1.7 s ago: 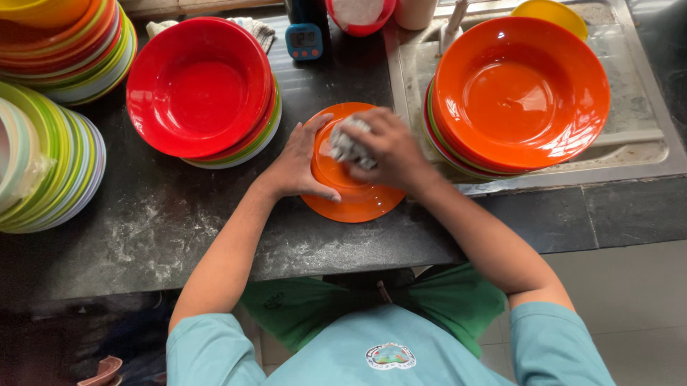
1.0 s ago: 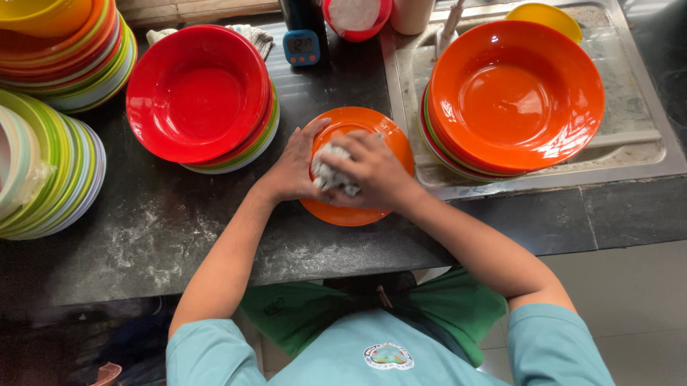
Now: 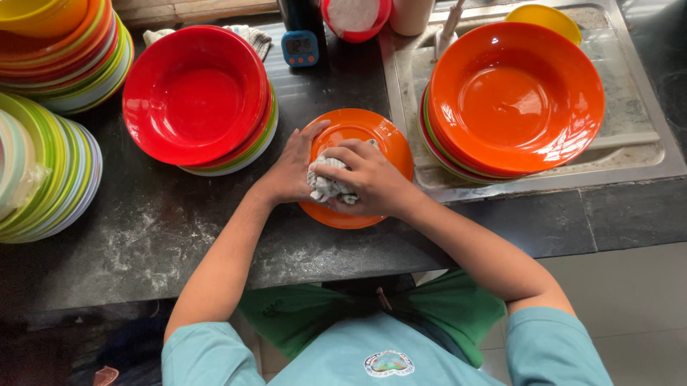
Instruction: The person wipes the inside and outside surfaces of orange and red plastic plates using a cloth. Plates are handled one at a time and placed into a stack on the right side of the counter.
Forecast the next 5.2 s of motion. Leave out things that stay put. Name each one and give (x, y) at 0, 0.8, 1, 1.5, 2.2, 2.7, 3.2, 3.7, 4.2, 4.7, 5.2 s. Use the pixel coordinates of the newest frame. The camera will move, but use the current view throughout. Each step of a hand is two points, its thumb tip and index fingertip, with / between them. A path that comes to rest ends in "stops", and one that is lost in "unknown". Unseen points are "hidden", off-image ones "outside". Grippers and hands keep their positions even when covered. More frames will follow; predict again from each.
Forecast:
grey-white striped cloth: (333, 179) (341, 167) (337, 173) (352, 147) (332, 177) (333, 178) (338, 175) (342, 156) (344, 148) (346, 152) (350, 143)
right hand: (333, 203)/(314, 170) (338, 191)/(325, 155) (337, 200)/(320, 163) (349, 169)/(336, 129) (335, 202)/(316, 168) (334, 205)/(315, 170) (338, 200)/(319, 166) (350, 184)/(334, 146) (357, 181)/(331, 150) (350, 187)/(333, 156) (355, 179)/(335, 150)

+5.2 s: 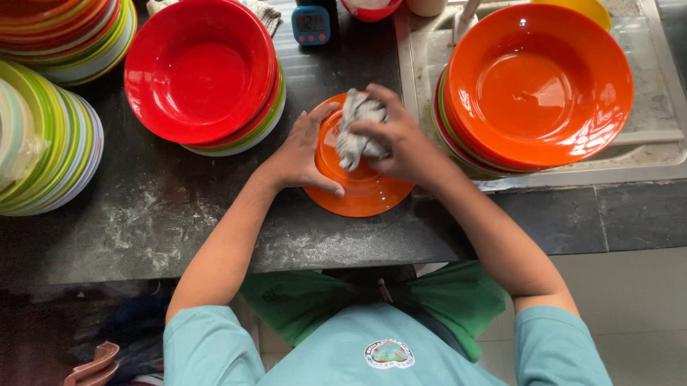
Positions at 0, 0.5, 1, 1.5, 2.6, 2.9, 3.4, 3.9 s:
grey-white striped cloth: (362, 129) (344, 150) (343, 154) (364, 129) (342, 140) (361, 117) (347, 136) (342, 144)
right hand: (365, 166)/(346, 134) (352, 187)/(335, 151) (358, 189)/(337, 161) (371, 161)/(355, 153) (360, 181)/(338, 180) (365, 164)/(357, 156) (354, 179)/(349, 169) (348, 187)/(339, 175)

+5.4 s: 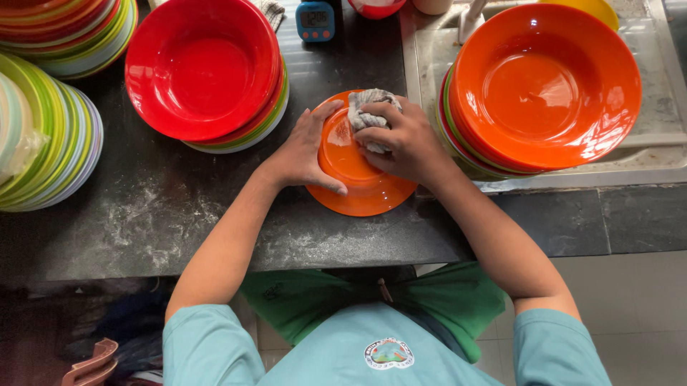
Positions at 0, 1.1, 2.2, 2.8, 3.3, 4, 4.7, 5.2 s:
grey-white striped cloth: (372, 118) (338, 152) (367, 123) (344, 148) (344, 149) (346, 145) (381, 112) (378, 111)
right hand: (364, 154)/(358, 141) (343, 193)/(335, 179) (360, 160)/(353, 146) (343, 189)/(337, 173) (346, 193)/(338, 173) (346, 190)/(341, 171) (371, 144)/(364, 129) (368, 146)/(360, 129)

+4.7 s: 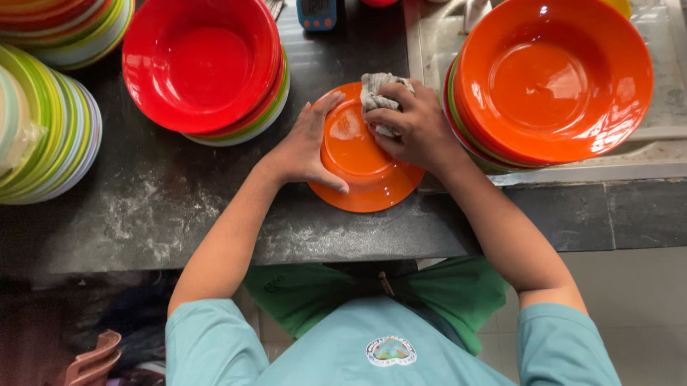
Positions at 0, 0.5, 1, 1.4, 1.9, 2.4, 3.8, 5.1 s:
orange plastic plate: (364, 147) (362, 146) (365, 148) (366, 151) (362, 153) (362, 154) (368, 145) (535, 81)
grey-white striped cloth: (384, 101) (381, 100) (378, 106) (354, 149) (366, 127) (338, 187) hidden (344, 167)
left hand: (345, 192)/(337, 92) (344, 193)/(334, 90) (345, 194)/(327, 83) (342, 194)/(318, 83) (367, 146)/(372, 102) (351, 211)/(326, 164) (316, 136)/(290, 89) (483, 68)/(482, 9)
right hand: (373, 135)/(366, 119) (370, 136)/(362, 119) (368, 142)/(361, 125) (360, 206)/(379, 104) (371, 210)/(397, 113) (371, 162)/(404, 109) (405, 213)/(380, 201) (594, 125)/(610, 84)

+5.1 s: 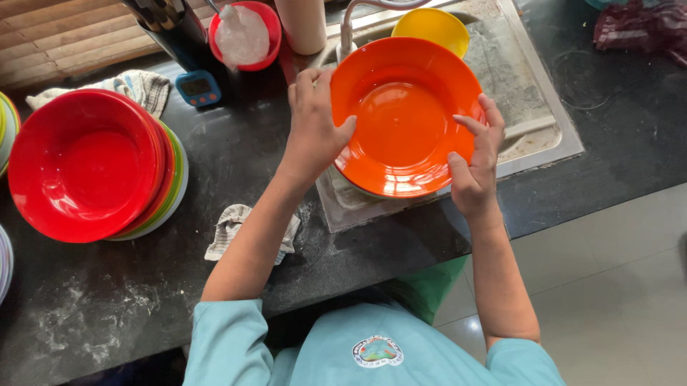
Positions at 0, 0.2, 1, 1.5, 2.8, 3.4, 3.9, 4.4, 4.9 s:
grey-white striped cloth: (252, 234) (252, 234) (252, 234) (252, 234) (72, 271) (112, 252) (106, 257) (101, 258) (97, 261)
left hand: (350, 122)/(330, 72) (350, 118)/(326, 63) (349, 116)/(320, 65) (237, 211)/(217, 169) (47, 291)/outside (100, 266)/(43, 274) (92, 270)/(36, 277) (87, 274)/(29, 283) (83, 277)/(28, 283)
right hand: (455, 156)/(455, 119) (453, 156)/(454, 116) (453, 152)/(447, 119) (278, 246)/(266, 214) (125, 239)/(94, 215) (155, 208)/(118, 208) (159, 201)/(121, 206) (150, 213)/(118, 216) (143, 218)/(78, 220)

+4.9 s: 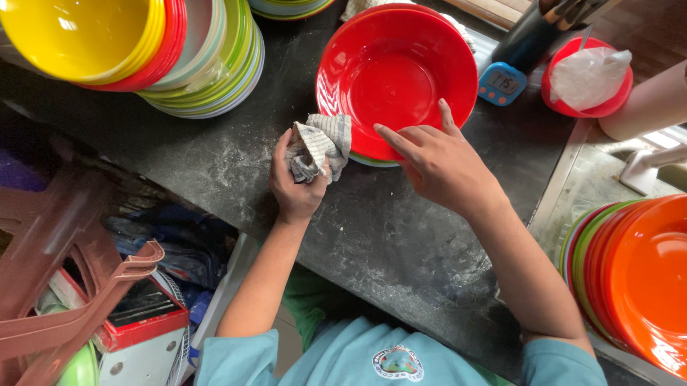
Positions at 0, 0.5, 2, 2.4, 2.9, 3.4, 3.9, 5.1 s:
grey-white striped cloth: (319, 147) (285, 144) (468, 223) (479, 231) (495, 229) (490, 225) (498, 230) (479, 229)
red plastic plate: (396, 81) (422, 100) (497, 236) (488, 230) (490, 231) (490, 229) (488, 232) (483, 231)
left hand: (328, 163)/(290, 131) (298, 160)/(258, 137) (464, 232)/(467, 245) (485, 251)/(484, 255) (501, 266)/(497, 255) (494, 254)/(525, 242) (497, 261)/(536, 229) (472, 252)/(513, 219)
right hand: (409, 161)/(378, 125) (441, 163)/(425, 157) (484, 290)/(537, 260) (481, 285)/(548, 249) (479, 289)/(550, 252) (476, 289)/(546, 252) (475, 290)/(545, 254) (468, 291)/(558, 252)

